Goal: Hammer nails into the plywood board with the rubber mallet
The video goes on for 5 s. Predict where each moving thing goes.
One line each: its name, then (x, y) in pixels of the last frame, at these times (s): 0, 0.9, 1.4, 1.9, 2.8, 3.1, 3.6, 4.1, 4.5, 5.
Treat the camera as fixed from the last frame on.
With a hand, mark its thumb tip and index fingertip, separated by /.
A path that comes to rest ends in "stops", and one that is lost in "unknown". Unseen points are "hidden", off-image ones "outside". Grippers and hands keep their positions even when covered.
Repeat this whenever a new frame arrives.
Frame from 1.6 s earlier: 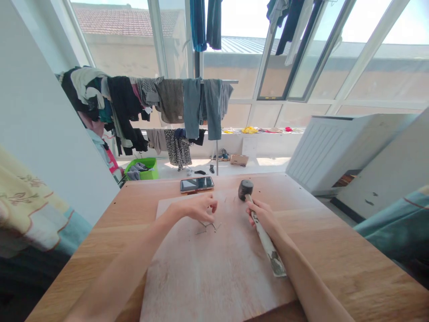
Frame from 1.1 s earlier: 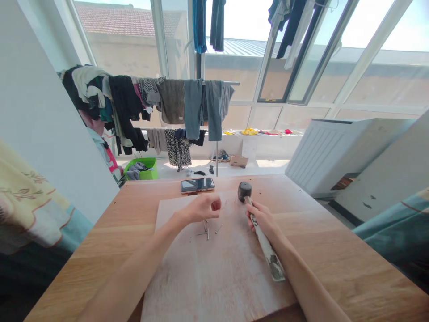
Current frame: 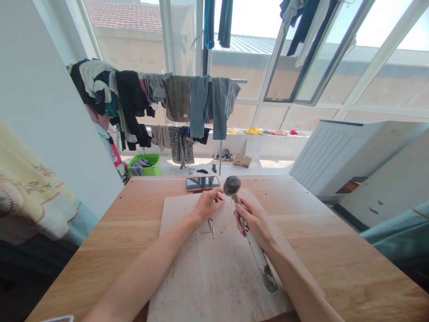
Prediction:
rubber mallet: (249, 234) (251, 235) (250, 235) (249, 235) (238, 241) (239, 239) (240, 239) (240, 239) (240, 240) (233, 242)
metal nail: (224, 228) (218, 218) (213, 203) (216, 199) (214, 202) stops
metal nail: hidden hidden (208, 218) (208, 218) (208, 218) (209, 219) (207, 212) (203, 203) (208, 201) (207, 202)
left hand: (223, 203)/(225, 196) (215, 219)/(215, 217) (209, 204)/(214, 207) (213, 204)/(217, 199) (209, 208)/(211, 201) (204, 220)/(206, 217) (200, 215)/(201, 213) (199, 206)/(202, 208) (204, 203)/(209, 203) (205, 206)/(208, 200)
right hand: (234, 203)/(235, 209) (238, 204)/(239, 209) (237, 205)/(239, 213) (232, 203)/(233, 208) (222, 210)/(223, 214) (225, 208)/(224, 210) (226, 207)/(226, 210) (227, 208)/(226, 210) (226, 208)/(227, 213) (218, 213)/(217, 217)

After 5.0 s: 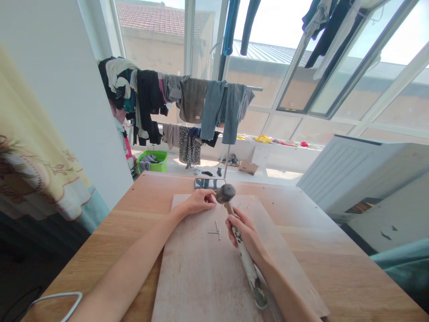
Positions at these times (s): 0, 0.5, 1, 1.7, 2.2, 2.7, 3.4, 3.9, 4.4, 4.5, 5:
rubber mallet: (241, 244) (240, 245) (247, 242) (247, 242) (247, 242) (246, 243) (233, 243) (236, 243) (244, 238) stops
metal nail: (219, 233) (219, 233) (218, 231) (210, 199) (209, 201) (209, 202) stops
metal nail: (212, 233) (212, 233) (212, 233) (212, 233) (212, 233) (212, 233) (212, 233) (212, 233) (220, 234) (221, 232) (201, 201)
left hand: (213, 206)/(217, 201) (214, 207)/(214, 203) (213, 229)/(218, 226) (209, 201)/(209, 199) (208, 204)/(209, 202) (208, 205)/(209, 202) (205, 206)/(207, 201) (206, 211)/(203, 202) (215, 237)/(220, 234) (214, 230)/(220, 228) (201, 201)/(201, 199)
right hand: (228, 215)/(226, 218) (225, 216)/(220, 215) (236, 211)/(233, 209) (236, 211)/(234, 211) (236, 211)/(233, 212) (234, 212)/(231, 211) (219, 215)/(216, 217) (221, 214)/(217, 212) (235, 207)/(233, 211) stops

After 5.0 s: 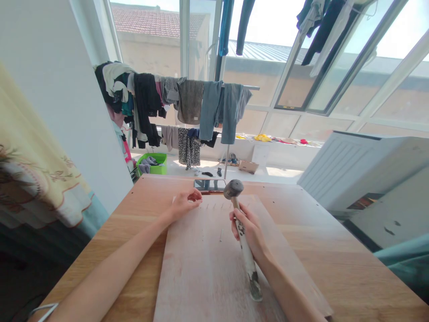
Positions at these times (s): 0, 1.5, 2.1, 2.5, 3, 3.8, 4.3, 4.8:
rubber mallet: (243, 240) (242, 232) (242, 232) (242, 232) (237, 235) (215, 246) (232, 232) (238, 248)
metal nail: (221, 238) (221, 238) (220, 239) (207, 222) (193, 205) (191, 205) hidden hidden
left hand: (200, 203)/(200, 200) (211, 214)/(214, 212) (215, 238)/(217, 242) (210, 228)/(217, 232) (192, 208)/(194, 206) (191, 208)/(192, 206) (194, 210)/(197, 198) (196, 212)/(198, 200)
right hand: (234, 209)/(232, 213) (233, 201)/(231, 202) (237, 200)/(236, 203) (236, 201)/(235, 205) (230, 202)/(228, 204) (199, 220)/(195, 216) (233, 204)/(232, 202) (242, 234)/(239, 238)

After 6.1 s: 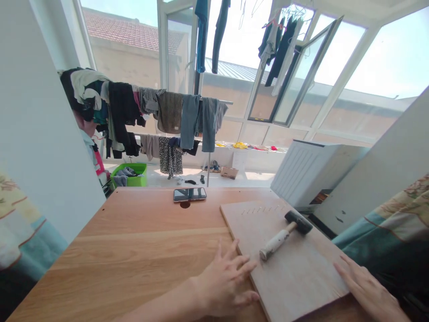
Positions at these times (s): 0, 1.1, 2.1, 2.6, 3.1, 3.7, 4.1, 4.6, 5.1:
plywood board: (285, 250) (215, 259) (215, 259) (215, 259) (215, 259) (215, 259) (215, 259) (215, 261) (136, 275)
left hand: (258, 303)/(259, 263) (159, 293)/(168, 263) (189, 223)/(189, 217) (187, 211)/(189, 212) (194, 209)/(196, 209) (204, 212)/(207, 211) (194, 225)/(194, 209) (150, 299)/(164, 263) (70, 285)/(76, 256)
right hand: (354, 276)/(333, 268) (286, 300)/(272, 291) (237, 208)/(239, 208) (222, 213)/(223, 207) unknown

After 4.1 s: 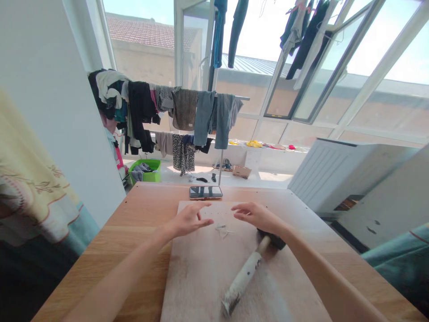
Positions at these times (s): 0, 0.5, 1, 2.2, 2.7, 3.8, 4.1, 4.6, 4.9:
rubber mallet: (253, 262) (253, 262) (253, 262) (253, 271) (275, 279) (277, 248) (276, 251) (276, 250) (278, 247)
plywood board: (233, 259) (234, 261) (157, 266) (232, 265) stops
left hand: (212, 223)/(212, 206) (173, 292)/(185, 259) (102, 269)/(106, 243) (235, 245)/(229, 225) (233, 239)/(231, 225) (244, 204)/(245, 200) (249, 211)/(251, 209) (249, 214)/(253, 212) (249, 213)/(251, 206)
right hand: (235, 215)/(231, 213) (290, 250)/(283, 238) (218, 262)/(217, 238) (251, 273)/(240, 269) (265, 267)/(261, 258) (255, 218)/(255, 221) (255, 218)/(254, 220) (259, 215)/(257, 218) (264, 216)/(262, 216)

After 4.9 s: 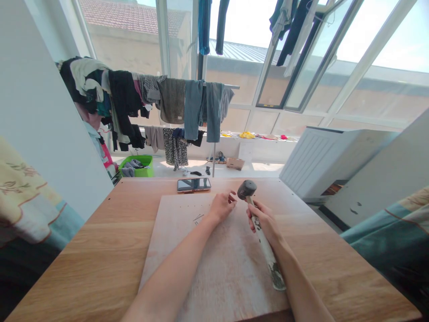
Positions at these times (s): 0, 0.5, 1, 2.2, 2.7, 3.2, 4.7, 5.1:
left hand: (235, 203)/(237, 196) (234, 203)/(237, 196) (234, 203)/(237, 196) (206, 222)/(210, 220) (224, 201)/(227, 200) (226, 204)/(229, 201) (222, 215)/(220, 209) (218, 222)/(222, 220)
right hand: (247, 204)/(246, 205) (244, 206)/(246, 212) (244, 206)/(246, 213) (245, 206)/(249, 215) (245, 206)/(248, 214) (241, 206)/(244, 214) stops

